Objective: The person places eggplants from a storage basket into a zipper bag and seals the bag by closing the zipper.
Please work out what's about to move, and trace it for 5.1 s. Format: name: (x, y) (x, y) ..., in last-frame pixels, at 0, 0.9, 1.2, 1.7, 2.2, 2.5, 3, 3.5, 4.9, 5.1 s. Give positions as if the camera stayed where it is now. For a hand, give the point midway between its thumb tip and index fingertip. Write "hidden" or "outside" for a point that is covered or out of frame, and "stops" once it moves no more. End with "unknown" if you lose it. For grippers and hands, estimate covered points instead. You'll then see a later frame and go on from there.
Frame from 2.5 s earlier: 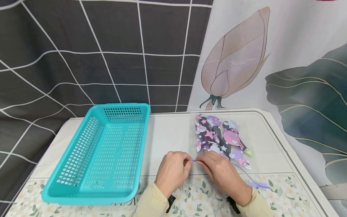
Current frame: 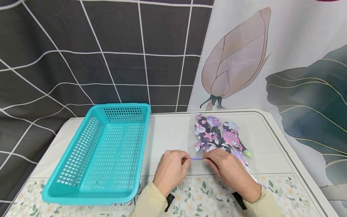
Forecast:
right hand: (206, 160) (208, 160) (209, 160) (209, 160) (210, 159) (211, 159) (212, 159) (212, 158) (215, 158) (216, 158)

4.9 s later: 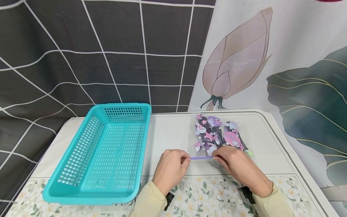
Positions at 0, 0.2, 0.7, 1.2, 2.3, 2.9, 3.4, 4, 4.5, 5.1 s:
right hand: (216, 159) (217, 158) (218, 158) (219, 158) (221, 157) (222, 158) (223, 156) (224, 157) (227, 157) (230, 157)

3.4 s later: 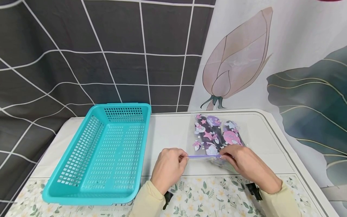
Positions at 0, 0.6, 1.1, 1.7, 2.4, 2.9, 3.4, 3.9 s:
right hand: (223, 156) (224, 157) (226, 156) (230, 157) (231, 157) (233, 157) (236, 157) (238, 157)

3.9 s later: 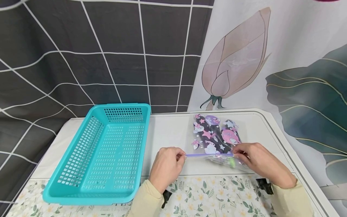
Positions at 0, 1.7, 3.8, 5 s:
right hand: (237, 156) (246, 155) (257, 155) (264, 154)

